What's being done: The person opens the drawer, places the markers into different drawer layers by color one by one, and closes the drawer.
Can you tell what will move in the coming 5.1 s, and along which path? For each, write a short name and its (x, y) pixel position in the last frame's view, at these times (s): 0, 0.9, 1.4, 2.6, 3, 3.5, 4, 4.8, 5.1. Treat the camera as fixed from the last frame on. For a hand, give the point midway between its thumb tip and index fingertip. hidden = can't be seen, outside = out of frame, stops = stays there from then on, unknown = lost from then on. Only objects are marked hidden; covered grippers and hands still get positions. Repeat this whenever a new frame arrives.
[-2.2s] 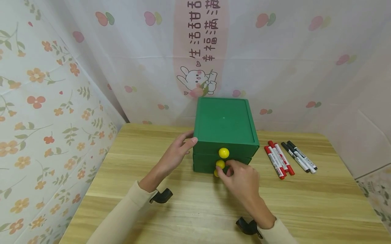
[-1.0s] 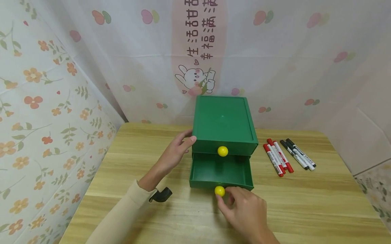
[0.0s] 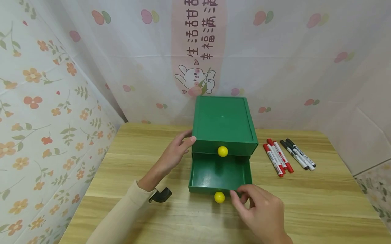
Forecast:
red-capped white marker: (273, 160) (273, 160) (273, 160) (275, 158) (279, 156) (284, 166) (283, 176) (243, 166) (234, 166)
right hand: (237, 194) (276, 165) (278, 168) (284, 166) (290, 166) (295, 174) (294, 184) (256, 171) (244, 169)

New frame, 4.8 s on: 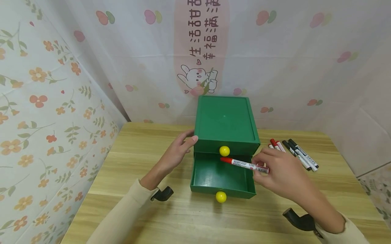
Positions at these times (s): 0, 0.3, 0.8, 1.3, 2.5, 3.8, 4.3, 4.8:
red-capped white marker: (245, 165) (236, 165) (228, 167) (221, 167) (214, 174) (212, 178) stops
red-capped white marker: (271, 147) (271, 147) (271, 147) (271, 147) (271, 147) (271, 147) (271, 147) (277, 157)
right hand: (258, 170) (246, 169) (236, 170) (231, 173) (227, 177) (284, 151) (281, 159) (281, 161)

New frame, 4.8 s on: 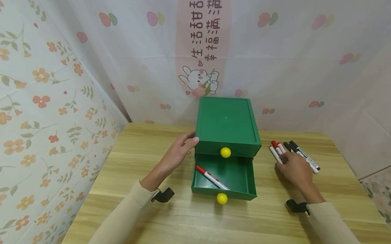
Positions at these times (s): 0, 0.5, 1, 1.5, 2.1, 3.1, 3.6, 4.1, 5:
red-capped white marker: (279, 159) (278, 160) (275, 161) (277, 158) (289, 154) (230, 167) (224, 170) (218, 175) (220, 178)
right hand: (282, 162) (281, 163) (279, 164) (280, 160) (293, 157) (238, 171) (227, 173) (225, 174) (281, 161)

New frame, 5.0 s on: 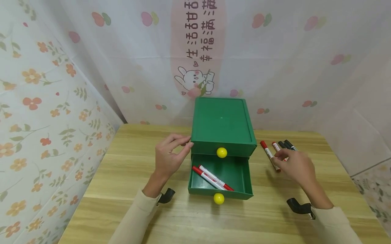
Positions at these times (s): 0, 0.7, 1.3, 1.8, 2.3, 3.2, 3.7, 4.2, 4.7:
red-capped white marker: (270, 156) (271, 156) (268, 157) (270, 157) (274, 159) (265, 174) (244, 172) (229, 168) (223, 169)
right hand: (276, 160) (275, 163) (276, 164) (278, 166) (284, 168) (278, 184) (257, 179) (241, 174) (235, 175)

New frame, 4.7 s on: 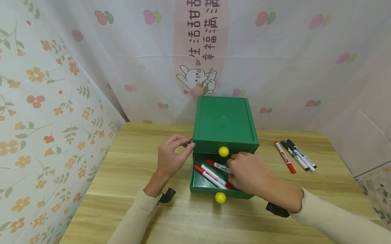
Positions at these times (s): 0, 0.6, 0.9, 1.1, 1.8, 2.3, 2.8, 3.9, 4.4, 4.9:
red-capped marker with red label: (285, 157) (285, 157) (285, 157) (285, 157) (285, 157) (285, 157) (287, 157) (287, 157) (290, 160) (294, 168)
right hand: (236, 174) (233, 178) (233, 178) (234, 177) (270, 160) (290, 156) (290, 163) (291, 163) (293, 168) (292, 178)

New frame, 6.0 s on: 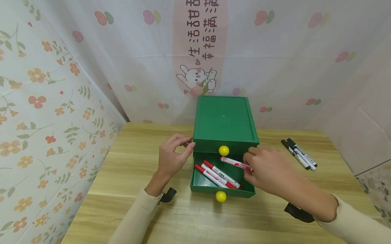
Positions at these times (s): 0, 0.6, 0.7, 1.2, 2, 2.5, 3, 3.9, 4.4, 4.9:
green drawer with yellow knob: (222, 178) (222, 178) (222, 178) (222, 178) (222, 178) (222, 178) (222, 178) (222, 178) (222, 175) (222, 168)
red-capped white marker: (211, 177) (211, 177) (211, 177) (211, 177) (211, 177) (211, 177) (211, 177) (211, 177) (211, 174) (211, 164)
red-capped white marker: (218, 176) (218, 176) (218, 176) (218, 176) (218, 176) (218, 176) (218, 176) (218, 176) (219, 174) (219, 163)
red-capped white marker: (222, 174) (222, 174) (222, 174) (222, 174) (222, 174) (222, 174) (222, 174) (222, 174) (222, 172) (222, 161)
red-capped marker with red label: (239, 165) (231, 166) (230, 166) (226, 167) (226, 169) (226, 172) (227, 173) (227, 173) (228, 170) (228, 160)
right hand: (251, 170) (241, 168) (240, 169) (238, 172) (237, 176) (235, 175) (231, 190) (228, 208) (227, 203) (227, 187)

